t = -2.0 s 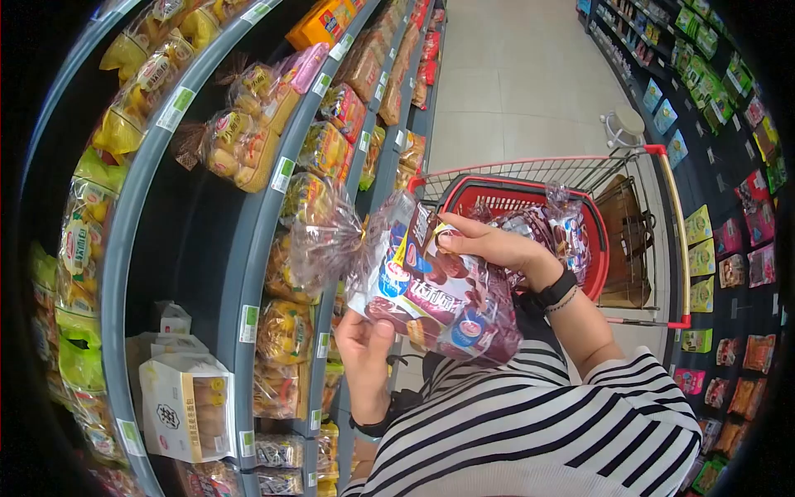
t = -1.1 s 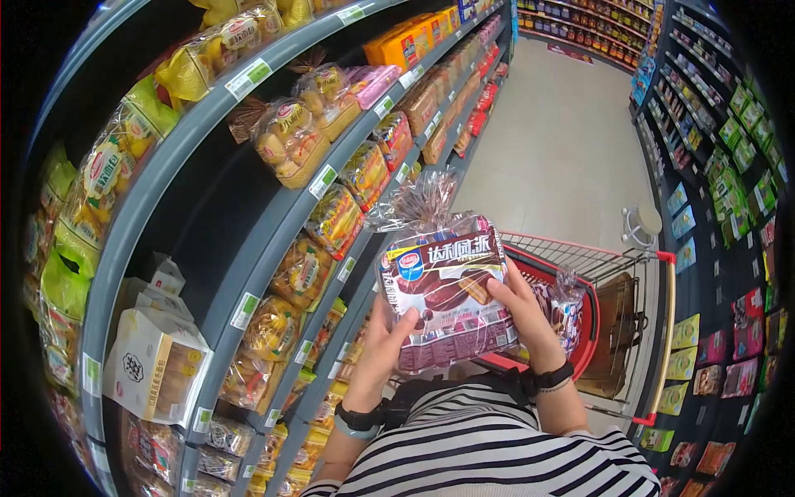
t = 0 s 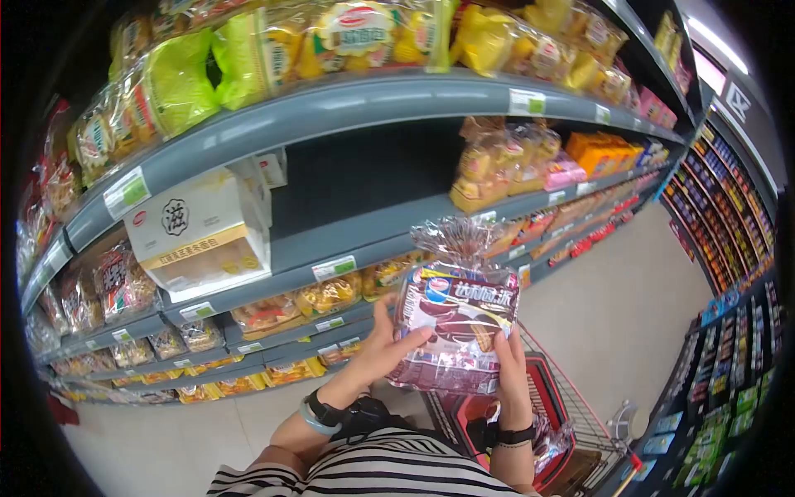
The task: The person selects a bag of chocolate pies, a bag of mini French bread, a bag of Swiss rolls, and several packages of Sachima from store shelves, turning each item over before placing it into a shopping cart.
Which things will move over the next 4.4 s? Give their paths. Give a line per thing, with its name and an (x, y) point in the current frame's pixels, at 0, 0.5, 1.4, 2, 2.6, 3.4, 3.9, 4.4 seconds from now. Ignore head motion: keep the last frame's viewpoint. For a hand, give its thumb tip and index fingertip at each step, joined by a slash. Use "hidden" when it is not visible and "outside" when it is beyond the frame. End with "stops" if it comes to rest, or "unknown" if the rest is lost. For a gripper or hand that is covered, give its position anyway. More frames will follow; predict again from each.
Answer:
bag of chocolate pies: (456, 326) (332, 184) (329, 194) (335, 178) stops
bag of mini French bread: (487, 170) (487, 170) (487, 170) (490, 162) (505, 259) (545, 404) (551, 411) (547, 390)
left hand: (427, 329)/(403, 299) (312, 209)/(288, 176) (329, 211)/(287, 184) (494, 184)/(469, 155) (490, 255)/(478, 229) (553, 404)/(554, 377) (553, 410)/(553, 389) (538, 386)/(539, 359)
right hand: (495, 334)/(496, 311) (373, 201)/(391, 167) (366, 188)/(377, 169) (507, 278)/(504, 271) (533, 326)/(548, 307) (573, 405)/(552, 386) (566, 415)/(554, 399) (570, 399)/(554, 382)

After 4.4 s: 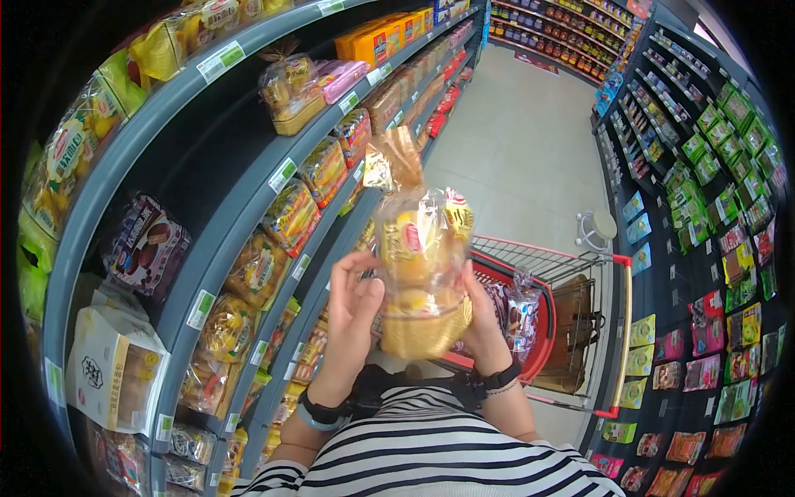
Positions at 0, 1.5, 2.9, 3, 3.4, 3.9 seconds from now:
bag of mini French bread: (422, 273) (387, 277) (388, 281) (386, 282) (387, 284) (391, 286)
left hand: (379, 283)/(369, 255) (318, 275)/(352, 253) (319, 281)/(359, 269) stops
right hand: (465, 262)/(436, 259) (443, 304)/(441, 262) (439, 311)/(442, 265) (438, 310)/(440, 266) unknown

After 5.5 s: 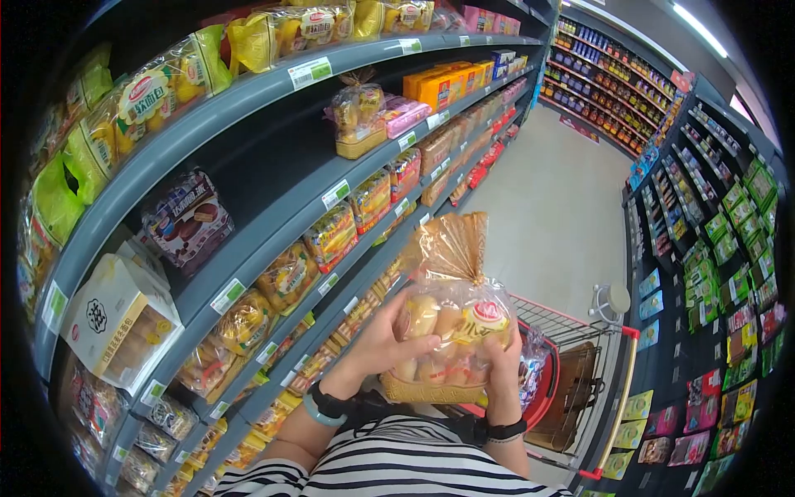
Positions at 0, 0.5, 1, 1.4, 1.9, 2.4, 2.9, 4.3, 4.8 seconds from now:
bag of mini French bread: (450, 340) (445, 336) (360, 248) (332, 194) (295, 138) (313, 132) (422, 169) (480, 220) (480, 220)
bag of mini French bread: (359, 119) (359, 119) (359, 119) (359, 119) (359, 119) (359, 119) (359, 119) (366, 144) (404, 181)
left hand: (439, 342)/(431, 288) (425, 330)/(418, 286) (343, 243)/(334, 224) (313, 198)/(303, 187) (298, 173)/(269, 153) (315, 170)/(287, 152) (393, 206)/(374, 173) (339, 139)/(347, 144) (356, 170)/(377, 175)
right hand: (482, 340)/(497, 301) (485, 326)/(488, 300) (405, 269)/(415, 242) (375, 216)/(381, 198) (340, 154)/(346, 137) (341, 152)/(346, 135) (427, 199)/(445, 197) (424, 147)/(419, 146) (436, 174)/(437, 166)

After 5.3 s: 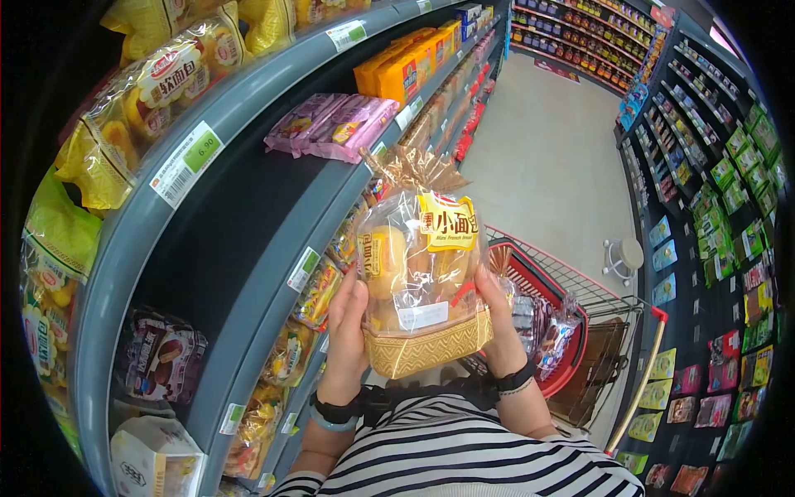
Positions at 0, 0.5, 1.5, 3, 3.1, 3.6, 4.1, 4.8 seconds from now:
bag of mini French bread: (422, 283) (445, 275) (516, 302) (494, 192) stops
pink bag of Swiss rolls: (354, 127) (354, 127) (354, 127) (427, 145) (437, 151) (464, 147) (479, 156) (498, 148)
left hand: (362, 283)/(373, 257) (383, 272)/(399, 258) (492, 273)/(488, 270) (393, 176)/(381, 180) (380, 155)/(369, 149) (420, 148)/(406, 136) (445, 169)/(428, 144) (439, 155)/(436, 143)
right hand: (479, 267)/(455, 250) (488, 274)/(485, 248) (518, 317)/(530, 297) (493, 138)/(467, 142) (494, 136)/(476, 136) (522, 147)/(505, 141) (521, 171)/(519, 153) (553, 158)/(564, 140)

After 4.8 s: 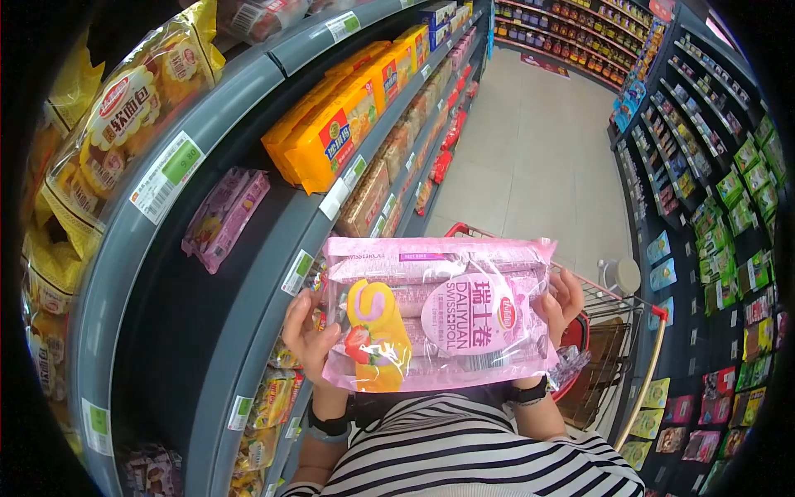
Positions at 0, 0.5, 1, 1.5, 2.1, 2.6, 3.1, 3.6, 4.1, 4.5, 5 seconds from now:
bag of mini French bread: (434, 361) (434, 361) (434, 361) (503, 320) (537, 179) stops
pink bag of Swiss rolls: (439, 313) (465, 317) (526, 335) (573, 260) stops
pink bag of Swiss rolls: (225, 217) (225, 217) (225, 217) (225, 217) (229, 218) (235, 234) (273, 217) (271, 275) (428, 305) (492, 312) (554, 350)
left hand: (346, 334)/(334, 329) (402, 319)/(379, 295) (516, 344)/(512, 316) (473, 329)/(471, 300) (199, 253)/(188, 248) (195, 282)/(200, 276) (272, 268)/(236, 246) (213, 331)/(222, 314) (375, 318)/(361, 284) (444, 304)/(435, 267) (517, 384)/(512, 376)
right hand: (531, 305)/(553, 280) (549, 302)/(571, 287) (585, 334)/(591, 331) (508, 307)/(520, 287) (243, 249)/(242, 214) (271, 259)/(254, 236) (286, 276)/(275, 254) (343, 263)/(338, 223) (488, 292)/(503, 247) (547, 314)/(568, 284) (599, 351)/(611, 335)

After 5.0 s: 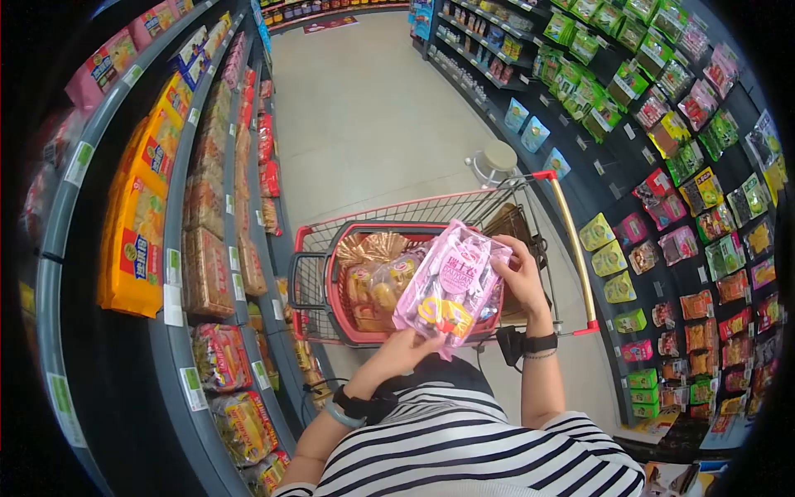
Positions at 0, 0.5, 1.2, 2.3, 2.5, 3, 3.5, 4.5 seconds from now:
pink bag of Swiss rolls: (452, 286) (432, 264) (424, 214) (410, 161) stops
orange Sachima package: (137, 248) (137, 248) (137, 248) (133, 240) (142, 241) (220, 189) (256, 177) (290, 142)
red-trimmed wire shopping cart: (435, 273) (435, 273) (420, 242) (402, 194) stops
left hand: (436, 344)/(428, 336) (418, 315)/(412, 308) (377, 283)/(369, 275) (143, 274)/(110, 288) (147, 282)/(112, 294) (182, 202)/(138, 226) (185, 205)/(187, 207) (260, 163)/(212, 153)
right hand: (493, 263)/(495, 240) (424, 273)/(426, 250) (416, 212)/(415, 198) (244, 197)/(233, 182) (238, 192)/(226, 179) (255, 155)/(250, 131) (300, 121)/(291, 116) (342, 123)/(330, 99)

